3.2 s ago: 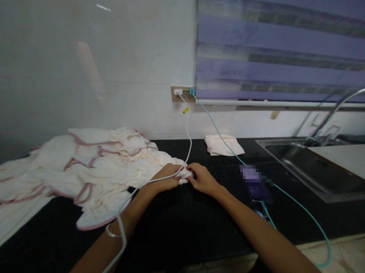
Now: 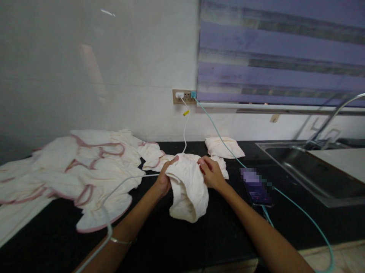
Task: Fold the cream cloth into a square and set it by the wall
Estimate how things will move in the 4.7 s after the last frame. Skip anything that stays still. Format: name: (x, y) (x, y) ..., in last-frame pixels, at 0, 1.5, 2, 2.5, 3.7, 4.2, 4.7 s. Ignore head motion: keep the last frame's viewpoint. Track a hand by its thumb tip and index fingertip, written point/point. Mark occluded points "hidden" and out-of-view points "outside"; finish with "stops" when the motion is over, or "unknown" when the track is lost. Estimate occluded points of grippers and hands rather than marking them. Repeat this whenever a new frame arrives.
cream cloth garment: (187, 182) (198, 173) (200, 169) (195, 169) (198, 179) (194, 184) (196, 185)
left hand: (180, 157)/(184, 163) (205, 201)/(199, 192) (189, 175)/(194, 174) (193, 181)/(189, 182) (216, 261)/(205, 244) (221, 259)/(207, 245) (219, 250)/(207, 239)
right hand: (200, 161)/(198, 167) (213, 151)/(207, 155) (224, 145)/(219, 148) unknown

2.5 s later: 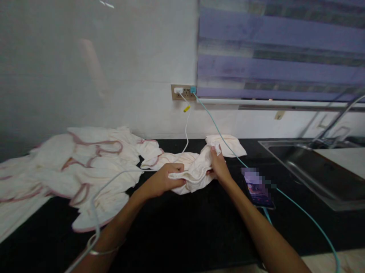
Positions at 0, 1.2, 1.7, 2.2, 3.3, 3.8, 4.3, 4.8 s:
cream cloth garment: (193, 170) (196, 180) (191, 185) (194, 186) (198, 188) (203, 188) (199, 185) (211, 190)
left hand: (189, 183)/(185, 184) (213, 267)/(202, 249) (218, 264)/(203, 249) (217, 255)/(204, 242) (224, 240)/(223, 233) (256, 243)/(248, 222) (223, 195)/(226, 186) (226, 187)/(230, 177)

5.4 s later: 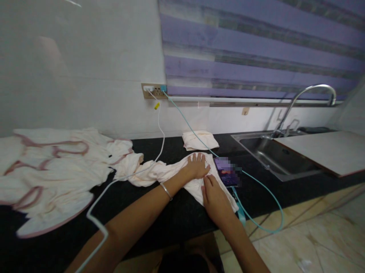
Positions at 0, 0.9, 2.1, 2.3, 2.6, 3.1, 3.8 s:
cream cloth garment: (185, 176) (188, 173) (170, 183) (171, 179) (173, 179) (180, 181) (170, 187)
left hand: (210, 166)/(204, 156) (188, 161)/(180, 150) (161, 176)/(165, 175) (161, 160)/(162, 165) (149, 148)/(150, 159) (171, 168)/(172, 172) (157, 168)/(153, 173)
right hand: (205, 187)/(202, 178) (194, 193)/(203, 180) (200, 153)/(199, 154) stops

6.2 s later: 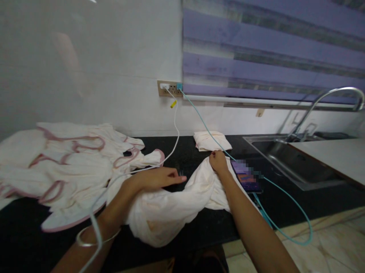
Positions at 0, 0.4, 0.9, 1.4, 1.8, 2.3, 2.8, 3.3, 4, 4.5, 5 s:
cream cloth garment: (181, 200) (182, 194) (178, 179) (177, 176) (178, 177) (183, 180) (184, 186) (177, 181) (183, 190) stops
left hand: (186, 190)/(178, 190) (174, 167)/(169, 174) (151, 156)/(149, 150) (210, 210)/(206, 203) (207, 199)/(204, 202) (193, 191)/(184, 200) (188, 228)/(174, 226) (210, 216)/(207, 205) (215, 258)/(213, 256) (227, 235)/(229, 216) (223, 263)/(234, 218)

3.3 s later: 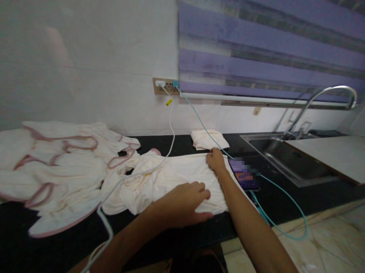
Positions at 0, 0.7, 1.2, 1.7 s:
cream cloth garment: (174, 180) (180, 190) stops
left hand: (207, 215)/(205, 203) (213, 257)/(210, 255) (225, 234)/(226, 214) (221, 261)/(231, 216)

